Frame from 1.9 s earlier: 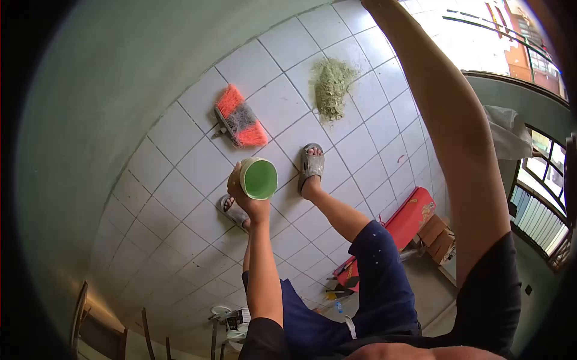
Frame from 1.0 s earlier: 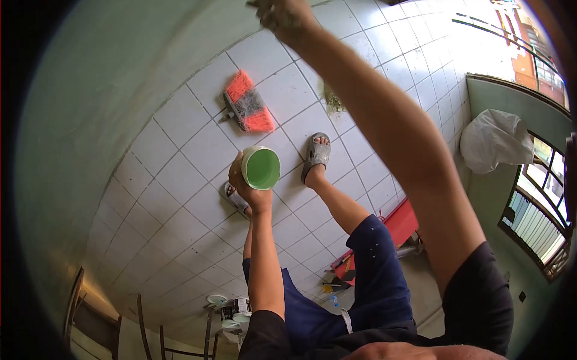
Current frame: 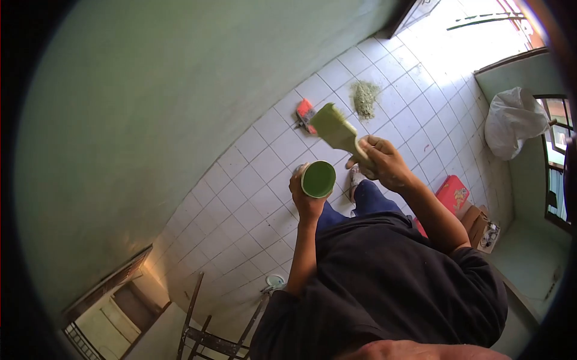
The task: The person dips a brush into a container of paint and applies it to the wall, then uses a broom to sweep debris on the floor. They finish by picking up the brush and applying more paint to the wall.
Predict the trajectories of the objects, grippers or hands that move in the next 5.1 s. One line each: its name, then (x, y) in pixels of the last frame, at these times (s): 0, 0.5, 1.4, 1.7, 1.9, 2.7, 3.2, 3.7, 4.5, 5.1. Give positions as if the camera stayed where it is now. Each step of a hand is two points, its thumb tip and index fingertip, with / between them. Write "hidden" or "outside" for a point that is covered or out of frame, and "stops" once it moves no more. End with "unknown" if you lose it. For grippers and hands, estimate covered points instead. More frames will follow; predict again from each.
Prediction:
small container of green paint: (317, 179) (345, 194) (352, 210) (363, 207) (367, 203) (355, 203) (340, 203) (284, 190) (251, 179) (263, 155)
paint-covered flat paintbrush: (341, 135) (401, 149) (396, 158) (404, 157) (408, 155) (417, 147) (408, 138) (351, 125) (326, 121) (348, 68)
left hand: (330, 183)/(312, 170) (357, 198)/(339, 186) (366, 213)/(348, 204) (374, 211)/(356, 201) (378, 208)/(361, 196) (370, 209)/(350, 197) (358, 208)/(338, 196) (303, 195)/(277, 184) (269, 186)/(242, 172) (283, 163)/(257, 147)
right hand: (363, 138)/(355, 147) (417, 157)/(411, 163) (412, 165)/(407, 171) (420, 165)/(415, 171) (425, 165)/(420, 171) (431, 157)/(423, 165) (424, 146)/(422, 151) (369, 132)/(372, 132) (340, 130)/(349, 130) (364, 77)/(370, 79)

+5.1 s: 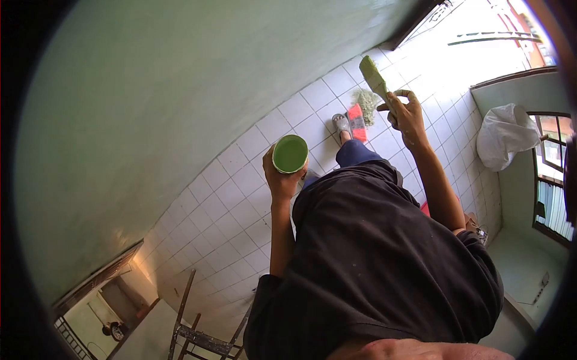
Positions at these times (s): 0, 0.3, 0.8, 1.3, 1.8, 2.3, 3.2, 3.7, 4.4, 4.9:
small container of green paint: (289, 154) (314, 122) (361, 115) (374, 170) (356, 177) (332, 158) (278, 167) (294, 173) (321, 161) (344, 137)
paint-covered flat paintbrush: (376, 83) (391, 67) (395, 59) (414, 104) (392, 137) (337, 139) (296, 159) (295, 181) (332, 171) (369, 134)
left hand: (308, 162)/(284, 145) (334, 128)/(313, 111) (373, 120)/(357, 104) (387, 175)/(366, 165) (371, 180)/(348, 175) (344, 149)/(321, 148) (290, 167)/(261, 161) (304, 178)/(276, 163) (329, 175)/(313, 147) (355, 153)/(341, 124)
right hand: (390, 93)/(393, 94) (405, 76)/(408, 80) (410, 66)/(410, 68) (433, 114)/(429, 111) (419, 141)/(410, 132) (364, 136)/(359, 117) (320, 143)/(318, 142) (322, 180)/(307, 172) (351, 170)/(343, 168) (383, 136)/(377, 129)

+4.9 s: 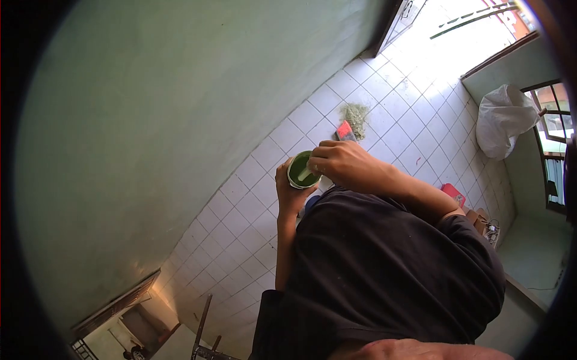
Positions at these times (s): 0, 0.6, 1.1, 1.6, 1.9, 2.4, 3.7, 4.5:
small container of green paint: (303, 170) (329, 143) (364, 174) (385, 171) (403, 132) (424, 82) (418, 66) (403, 64)
paint-covered flat paintbrush: (307, 172) (341, 136) (386, 184) (424, 183) (442, 127) (453, 71) (444, 39) (423, 44)
left hand: (317, 183)/(298, 159) (348, 155)/(325, 129) (377, 182)/(354, 166) (403, 179)/(380, 163) (416, 146)/(397, 124) (436, 97)/(420, 75) (430, 79)/(412, 58) (417, 76)/(396, 58)
right hand: (321, 171)/(314, 166) (359, 137)/(355, 133) (405, 179)/(401, 178) (433, 180)/(431, 176) (449, 134)/(447, 127) (458, 73)/(459, 71) (449, 27)/(447, 26) (444, 50)/(437, 49)

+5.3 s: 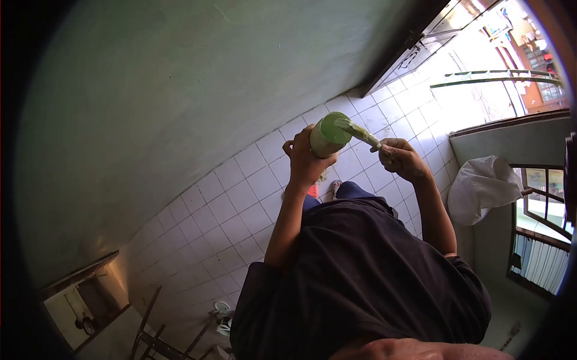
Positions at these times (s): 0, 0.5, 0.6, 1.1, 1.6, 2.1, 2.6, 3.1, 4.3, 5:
small container of green paint: (329, 135) (329, 133) (331, 131) (317, 141) (307, 168) (306, 164) stops
paint-covered flat paintbrush: (359, 133) (364, 132) (362, 128) (338, 103) (305, 104) (293, 108) (280, 111) hidden hidden hidden
left hand: (336, 157)/(321, 128) (336, 155)/(321, 125) (338, 151)/(323, 124) (328, 140)/(313, 134) (317, 165)/(303, 160) (311, 162)/(298, 158) (310, 163)/(297, 158) (313, 161)/(299, 157) (308, 164)/(295, 159) (307, 163)/(295, 158)
right hand: (385, 145)/(373, 151) (385, 141)/(368, 150) (384, 136)/(373, 143) (349, 110)/(343, 108) (303, 107)/(302, 106) (329, 93)/(329, 91) (284, 117)/(283, 115) (318, 94)/(316, 96) (329, 91)/(327, 90) (325, 88)/(324, 87)

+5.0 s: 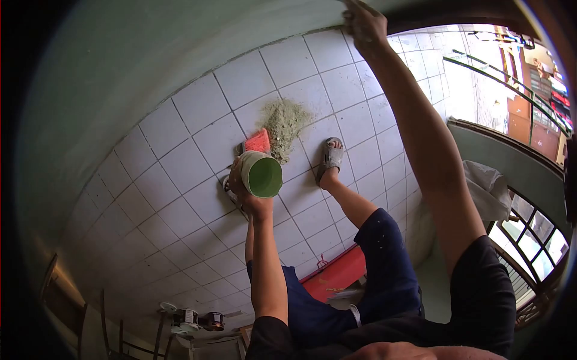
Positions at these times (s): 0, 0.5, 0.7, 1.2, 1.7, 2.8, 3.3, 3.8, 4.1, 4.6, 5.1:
small container of green paint: (261, 175) (265, 171) (267, 173) (262, 175) (261, 173) (262, 168) (258, 170) (251, 173) (254, 189) (264, 230) (322, 254)
paint-covered flat paintbrush: hidden (199, 15) (193, 18) (178, 25) outside hidden outside outside (122, 28) outside (441, 178)
left hand: (267, 169)/(239, 161) (270, 165)/(245, 158) (272, 166)/(246, 158) (267, 169)/(240, 162) (268, 167)/(241, 161) (266, 163)/(242, 156) (265, 162)/(236, 157) (256, 167)/(232, 161) (258, 183)/(232, 179) (270, 219)/(240, 218) (332, 242)/(305, 244)
right hand: outside (212, 30)/(213, 34) outside (194, 41)/(195, 46) outside outside outside outside (139, 57)/(146, 51) outside (483, 195)/(446, 206)

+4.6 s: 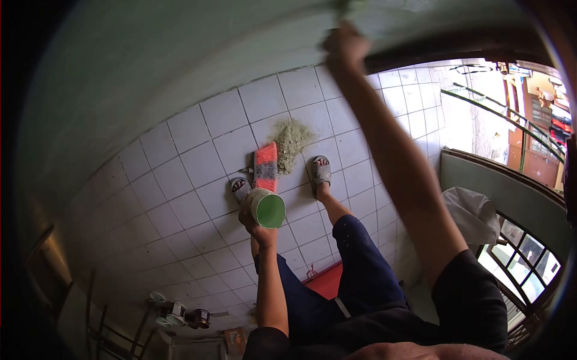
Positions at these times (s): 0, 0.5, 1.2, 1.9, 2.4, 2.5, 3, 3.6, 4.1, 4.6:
small container of green paint: (268, 209) (308, 218) (446, 340) outside outside outside outside outside outside outside
paint-covered flat paintbrush: (347, 9) (367, 152) outside hidden outside hidden hidden hidden hidden hidden
left hand: (273, 202)/(252, 196) (316, 213)/(297, 205) (433, 338)/(454, 348) outside outside outside outside outside outside outside
right hand: (335, 23)/(334, 30) (400, 164)/(383, 177) (506, 351)/(509, 344) unknown

